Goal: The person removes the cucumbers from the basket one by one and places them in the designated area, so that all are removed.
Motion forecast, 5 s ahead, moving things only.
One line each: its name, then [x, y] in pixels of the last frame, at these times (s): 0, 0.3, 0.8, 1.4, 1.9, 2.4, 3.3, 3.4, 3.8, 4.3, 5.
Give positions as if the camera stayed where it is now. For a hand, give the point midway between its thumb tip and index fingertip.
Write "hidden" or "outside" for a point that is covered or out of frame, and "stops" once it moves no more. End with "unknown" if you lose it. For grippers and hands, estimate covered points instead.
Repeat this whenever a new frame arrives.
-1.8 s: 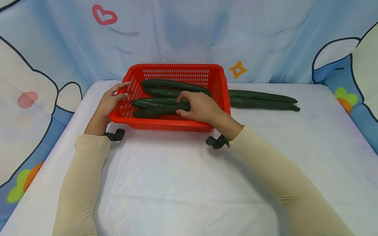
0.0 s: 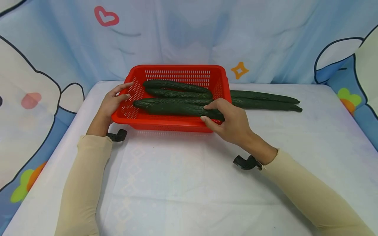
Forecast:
long dark green cucumber: [185, 109] [189, 110] [194, 111] [218, 98] [243, 93] [270, 87] [286, 91] [282, 95] [273, 101] [270, 105] [268, 110]
right hand: [214, 113] [217, 115] [222, 116] [250, 103] [273, 96] [298, 89] [311, 92] [307, 95] [293, 101] [292, 107] [289, 113]

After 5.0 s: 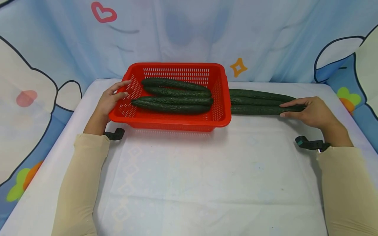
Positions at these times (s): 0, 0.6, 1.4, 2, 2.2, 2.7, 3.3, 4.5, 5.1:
right hand: [288, 112] [286, 113] [287, 109] [264, 106] [249, 105] [222, 106] [209, 102] [212, 107] [207, 107]

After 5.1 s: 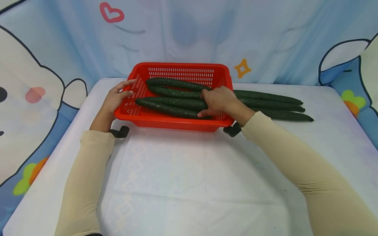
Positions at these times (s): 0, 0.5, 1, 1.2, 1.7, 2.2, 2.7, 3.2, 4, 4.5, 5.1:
thick dark green cucumber: [180, 103] [180, 101] [180, 99] [181, 98] [181, 97] [180, 95] [177, 88] [181, 89] [206, 100] [228, 111] [271, 105]
right hand: [211, 107] [209, 103] [206, 98] [206, 99] [206, 98] [206, 96] [208, 91] [214, 94] [246, 110] [266, 115] [308, 106]

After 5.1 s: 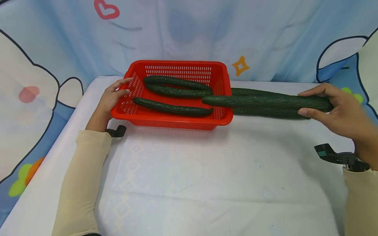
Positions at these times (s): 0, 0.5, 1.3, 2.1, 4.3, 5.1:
thick dark green cucumber: [269, 103] [294, 101] [287, 112] [273, 117] [270, 119] [274, 125]
right hand: [306, 104] [333, 100] [320, 112] [300, 117] [298, 119] [251, 121]

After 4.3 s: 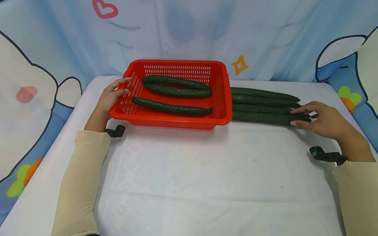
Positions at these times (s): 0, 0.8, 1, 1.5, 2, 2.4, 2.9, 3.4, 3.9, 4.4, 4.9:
thick dark green cucumber: [269, 118] [273, 125] stops
right hand: [297, 118] [251, 121] [233, 122] [198, 114] [192, 111] [193, 112] [194, 113] [197, 115] [196, 109] [193, 102] [191, 100]

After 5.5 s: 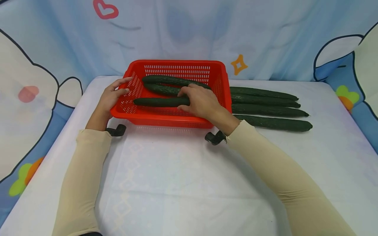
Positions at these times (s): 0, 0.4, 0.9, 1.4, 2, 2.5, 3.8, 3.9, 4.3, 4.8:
slim dark green cucumber: [173, 102] [172, 99] [174, 96] [186, 105] [209, 114] [240, 121] [262, 129] [261, 127] [259, 124] [259, 124]
right hand: [190, 103] [189, 101] [192, 98] [207, 108] [238, 118] [269, 127] [288, 131] [287, 130] stops

